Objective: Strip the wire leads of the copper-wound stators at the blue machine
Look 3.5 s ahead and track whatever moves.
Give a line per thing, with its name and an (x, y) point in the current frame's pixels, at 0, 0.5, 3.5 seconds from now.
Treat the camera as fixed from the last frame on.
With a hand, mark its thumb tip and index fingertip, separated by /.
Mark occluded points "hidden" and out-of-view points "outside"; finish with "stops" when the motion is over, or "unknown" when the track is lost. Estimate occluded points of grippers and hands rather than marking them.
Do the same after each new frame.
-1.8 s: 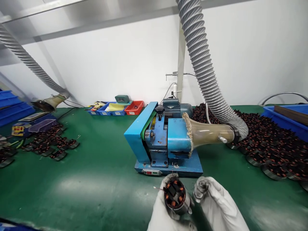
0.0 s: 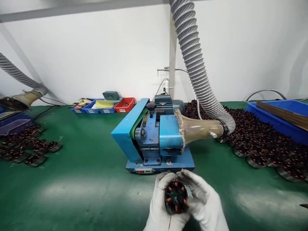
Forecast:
black copper-wound stator: (176, 197) (172, 162) (47, 154)
left hand: (183, 205)/(176, 178) (175, 164)/(169, 154) (186, 189)/(172, 170)
right hand: (183, 194)/(183, 171) (167, 158)/(168, 155) (179, 188)/(178, 166)

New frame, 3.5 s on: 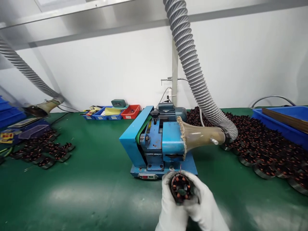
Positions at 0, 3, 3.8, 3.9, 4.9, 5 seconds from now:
black copper-wound stator: (182, 188) (177, 167) (179, 208) (184, 220) (181, 216) (183, 220)
right hand: (180, 191)/(180, 171) (168, 169)/(170, 161) unknown

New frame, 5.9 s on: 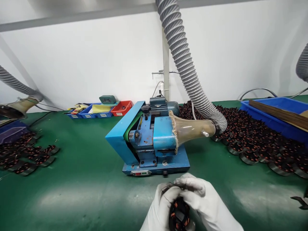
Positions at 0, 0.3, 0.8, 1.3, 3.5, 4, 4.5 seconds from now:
black copper-wound stator: (179, 214) (169, 200) (160, 161) (160, 163) hidden hidden hidden
black copper-wound stator: hidden hidden hidden hidden hidden (247, 158) (183, 207)
right hand: (182, 189)/(180, 185) (201, 162)/(198, 159) (162, 162)/(163, 156) (164, 165)/(165, 160) (205, 181)/(201, 179) (238, 159)/(241, 161) (197, 207)/(191, 179)

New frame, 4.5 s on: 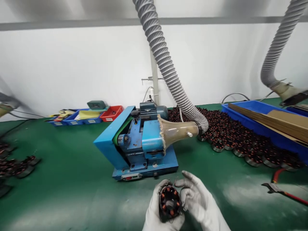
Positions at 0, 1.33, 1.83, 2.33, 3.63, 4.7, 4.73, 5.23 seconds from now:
black copper-wound stator: (170, 203) (159, 162) (160, 192) (161, 201) (162, 191) (160, 196) (160, 197) (154, 201)
left hand: (179, 210)/(166, 182) (162, 163)/(154, 156) (157, 190)/(151, 177) (168, 212)/(158, 185) (168, 196)/(157, 177) (155, 180)/(159, 185) (155, 180)/(160, 186) (151, 206)/(158, 187)
right hand: (180, 199)/(176, 176) (152, 161)/(155, 159) unknown

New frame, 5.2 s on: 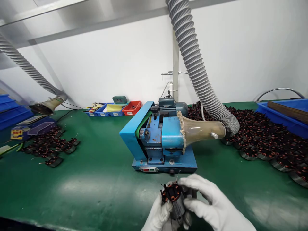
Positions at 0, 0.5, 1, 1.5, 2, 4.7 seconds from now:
black copper-wound stator: (174, 200) (176, 202) (176, 195) (174, 195) (179, 204) hidden
left hand: (171, 204)/(177, 186) (172, 201)/(180, 187) (182, 203)/(172, 178) (178, 189)/(177, 182) (185, 212)/(182, 182) (211, 226)/(196, 185)
right hand: (188, 196)/(186, 186) (185, 202)/(189, 195) (183, 196)/(188, 197) (199, 201)/(189, 174) (193, 174)/(188, 168) (203, 209)/(207, 207)

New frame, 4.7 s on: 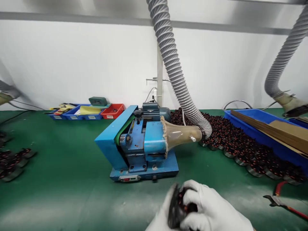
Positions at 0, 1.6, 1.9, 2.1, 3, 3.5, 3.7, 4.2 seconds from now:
black copper-wound stator: (181, 207) (163, 181) (163, 205) (162, 211) (160, 174) (160, 169) (161, 190) (160, 212)
left hand: (190, 229)/(178, 190) (161, 179)/(160, 169) (171, 215)/(164, 187) (168, 223)/(162, 189) (152, 169)/(156, 166) (161, 170)/(159, 162) (166, 189)/(157, 174) (151, 192)/(167, 198)
right hand: (183, 213)/(186, 210) (156, 177)/(158, 173) unknown

